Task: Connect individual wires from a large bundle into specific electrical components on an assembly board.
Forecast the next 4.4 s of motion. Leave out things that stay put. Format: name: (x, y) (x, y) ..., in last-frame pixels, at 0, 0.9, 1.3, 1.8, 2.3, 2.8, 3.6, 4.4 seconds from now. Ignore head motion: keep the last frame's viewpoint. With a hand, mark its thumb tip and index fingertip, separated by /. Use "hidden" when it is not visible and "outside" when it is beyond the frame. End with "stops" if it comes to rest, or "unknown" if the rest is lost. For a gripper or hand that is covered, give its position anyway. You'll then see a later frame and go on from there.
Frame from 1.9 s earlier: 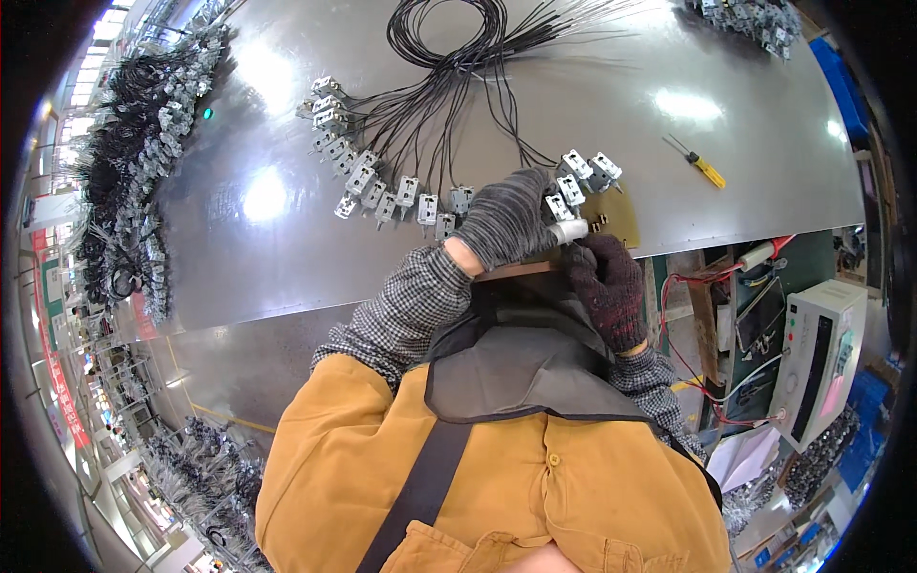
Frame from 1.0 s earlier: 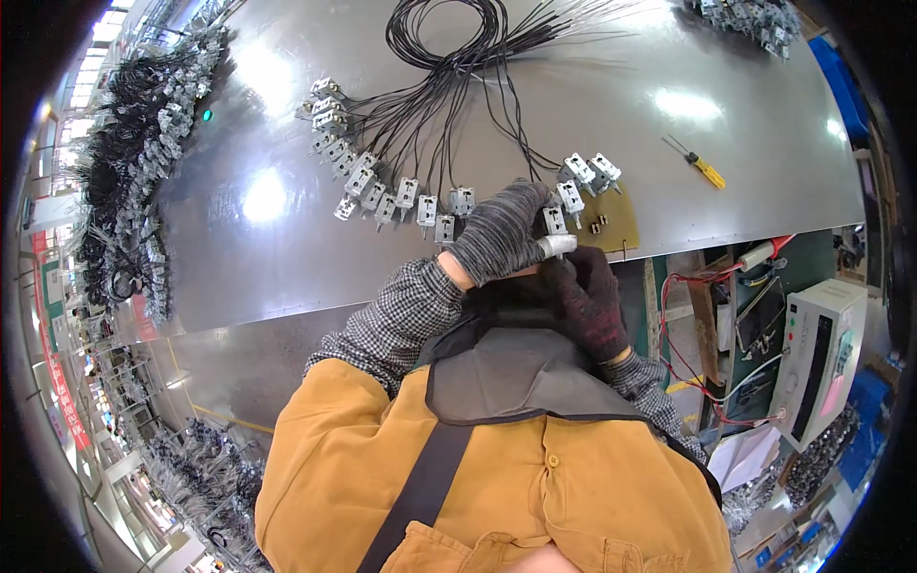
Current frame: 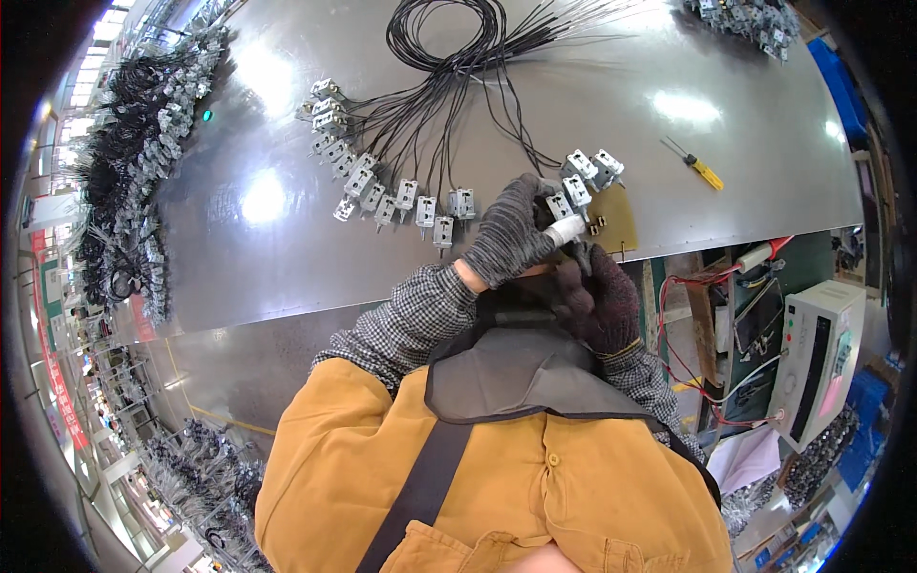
bundle of black wires with metal thermostats: (451, 116) (459, 128) (461, 135) (461, 138) (462, 134) (462, 137) (460, 130) (461, 128)
small metal adjusting tool: (582, 258) (612, 186) (589, 261) (576, 265) (563, 269) (568, 257) (578, 236) (560, 267)
left hand: (576, 231)/(552, 193) (555, 255)/(542, 207) (567, 251)/(546, 213) (560, 243)/(545, 207) (566, 245)/(541, 214) (568, 240)/(545, 206) (546, 246)/(538, 204) (559, 248)/(539, 208)
right hand: (583, 262)/(564, 262) (620, 190)/(611, 180) (588, 265)/(589, 248) (564, 286)/(567, 258) (568, 268)/(560, 266) (581, 261)/(576, 245) (591, 238)/(581, 230) (564, 267)/(555, 260)

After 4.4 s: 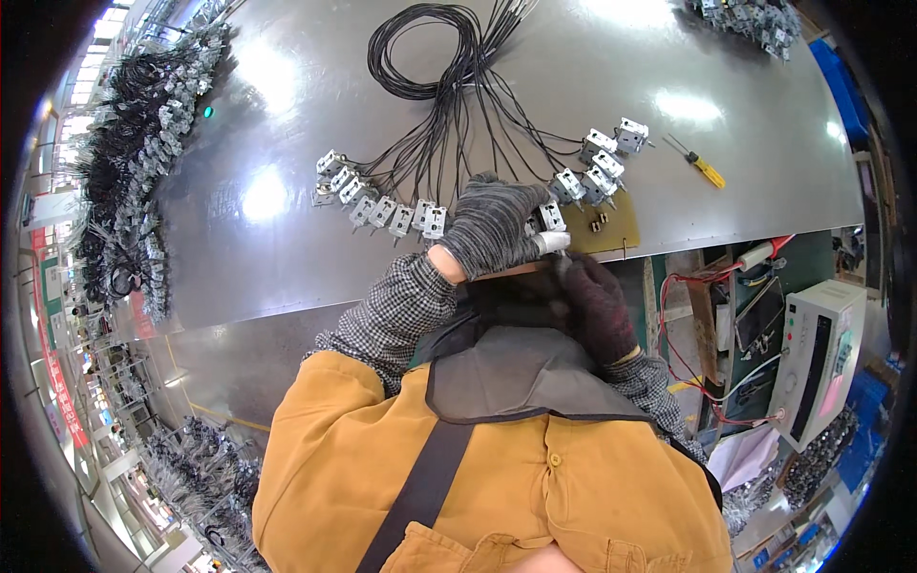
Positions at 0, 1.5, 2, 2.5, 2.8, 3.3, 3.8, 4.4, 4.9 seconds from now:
small metal adjusting tool: (563, 264) (590, 225) (577, 242) (563, 259) (568, 259) (577, 259) (599, 228) (561, 247) (564, 257)
left hand: (562, 245)/(542, 204) (544, 224)/(535, 196) (569, 226)/(536, 193) (565, 246)/(537, 204) (570, 243)/(538, 202) (568, 233)/(539, 197) (553, 232)/(535, 195) (560, 235)/(539, 202) (563, 243)/(540, 205)
right hand: (567, 263)/(558, 257) (603, 232)/(587, 227) (569, 258)/(578, 235) (562, 268)/(562, 255) (566, 266)/(568, 259) (585, 260)/(575, 258) (596, 238)/(582, 236) (570, 264)/(574, 248) (558, 271)/(563, 256)

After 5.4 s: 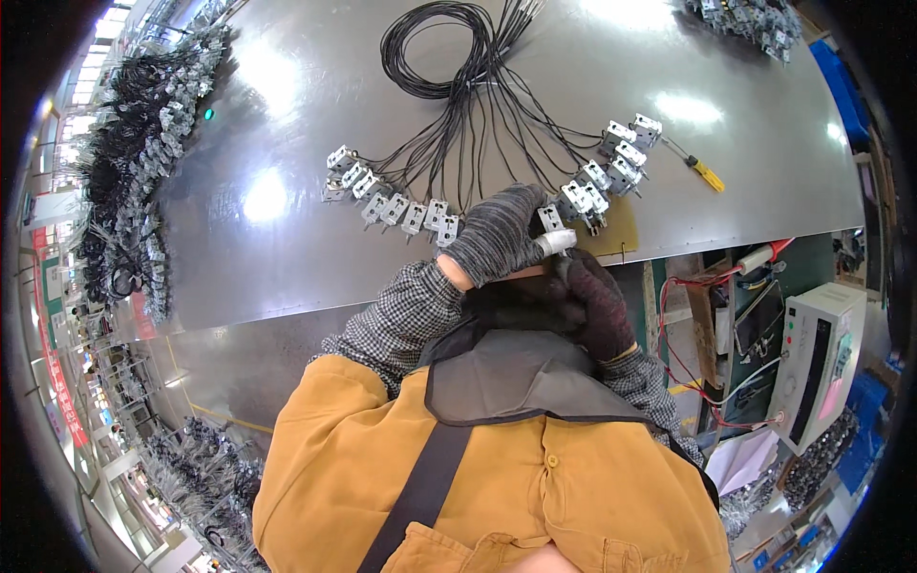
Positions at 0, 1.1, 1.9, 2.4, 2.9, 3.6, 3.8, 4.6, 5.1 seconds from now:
small metal adjusting tool: (563, 266) (611, 185) (582, 236) (564, 266) (570, 264) (584, 239) (590, 232) (573, 251) (564, 262)
left hand: (564, 241)/(539, 207) (540, 251)/(525, 204) (566, 231)/(542, 207) (568, 246)/(542, 209) (568, 240)/(542, 206) (545, 233)/(527, 203) (556, 231)/(538, 199) (570, 230)/(546, 207) (562, 246)/(539, 219)
right hand: (566, 266)/(558, 264) (616, 190)/(598, 181) (567, 263)/(571, 245) (569, 268)/(566, 257) (559, 271)/(572, 250) (568, 258)/(570, 246) (591, 235)/(579, 227) (574, 259)/(578, 244) (559, 279)/(569, 260)

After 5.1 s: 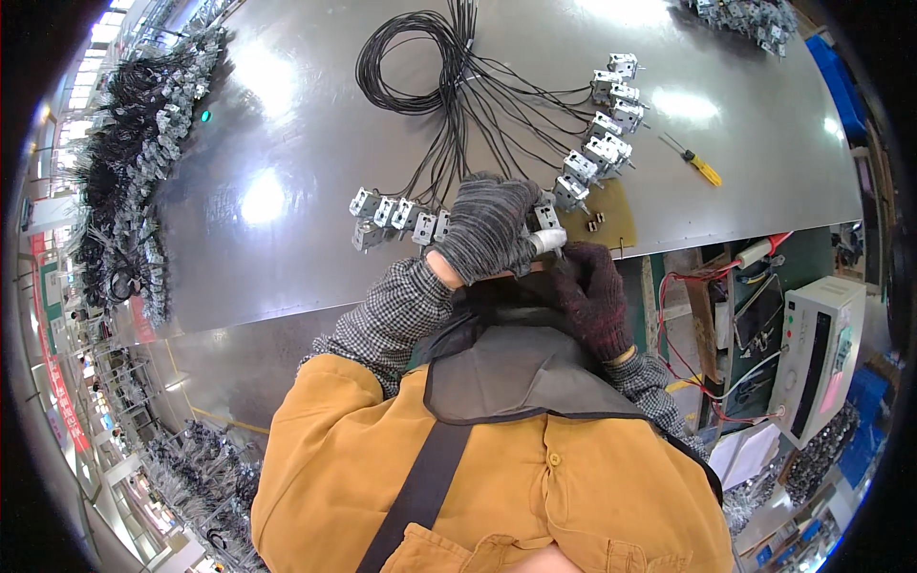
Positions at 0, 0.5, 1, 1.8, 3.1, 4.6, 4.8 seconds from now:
small metal adjusting tool: (560, 258) (565, 260) (580, 260) (571, 251) (562, 258) (575, 209) (567, 221)
left hand: (558, 241)/(534, 214) (562, 242)/(539, 203) (557, 237)/(537, 193) (559, 231)/(543, 199) (571, 241)/(544, 207) (484, 167)/(486, 135) (540, 191)/(509, 138)
right hand: (556, 274)/(565, 256) (568, 263)/(561, 255) (593, 254)/(570, 255) (583, 259)/(580, 247) (556, 275)/(555, 258) (587, 206)/(563, 194) (578, 224)/(559, 210)

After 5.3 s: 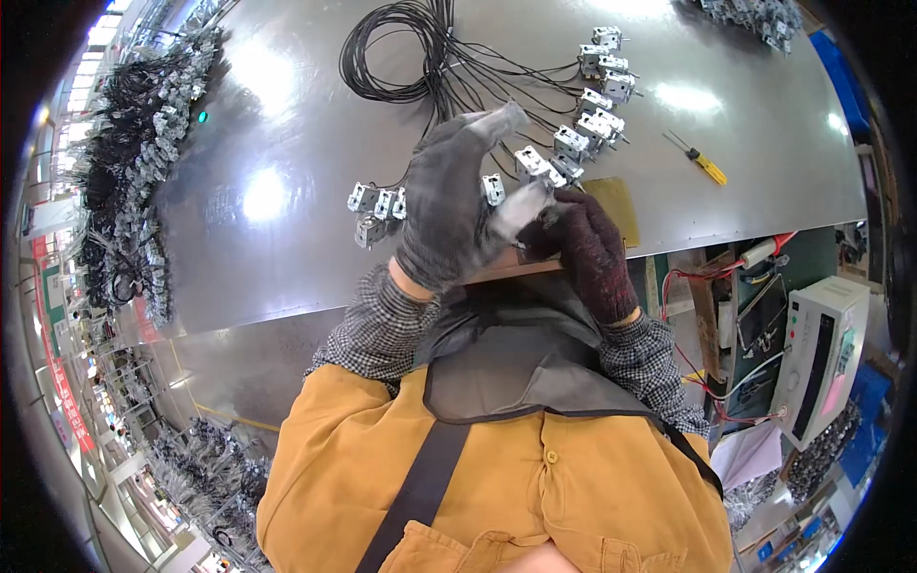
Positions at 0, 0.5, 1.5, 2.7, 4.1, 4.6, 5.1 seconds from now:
small metal adjusting tool: (553, 213) (612, 185) (519, 264) (550, 261) (580, 241) (601, 191) (591, 184)
left hand: (550, 209)/(517, 129) (511, 226)/(503, 196) (536, 221)/(525, 191) (550, 240)/(532, 200) (541, 197)/(539, 169) (548, 278)/(529, 241) (563, 212)/(542, 186)
right hand: (543, 236)/(541, 204) (624, 188)/(602, 173) (535, 267)/(526, 250) (558, 264)/(545, 254) (599, 227)/(568, 231) (612, 190)/(596, 179) (602, 186)/(593, 173)

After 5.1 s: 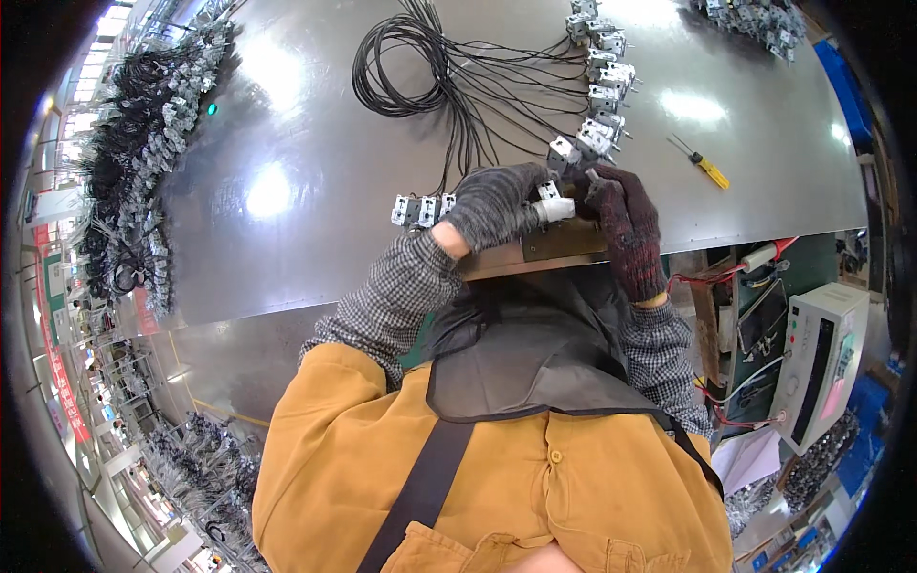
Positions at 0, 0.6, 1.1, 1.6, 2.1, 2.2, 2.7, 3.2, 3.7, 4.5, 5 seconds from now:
small metal adjusting tool: (595, 183) (578, 226) (563, 259) (571, 264) (569, 264) (571, 251) (582, 246) (568, 261) (572, 261) (577, 262) (592, 236)
left hand: (567, 210)/(547, 186) (572, 224)/(543, 198) (570, 243)/(544, 203) (572, 239)/(548, 198) (538, 239)/(523, 195) (545, 230)/(527, 191) (564, 234)/(542, 192) (570, 235)/(544, 192) (575, 240)/(547, 198) (554, 236)/(532, 198) (578, 225)/(554, 187)
right hand: (606, 185)/(597, 173) (564, 248)/(575, 233) (569, 266)/(570, 250) (559, 273)/(570, 256) (586, 261)/(560, 260) (580, 259)/(557, 250) (592, 254)/(590, 238) (568, 273)/(563, 262) (569, 263)/(573, 252) (572, 270)/(569, 254) (593, 245)/(594, 233)

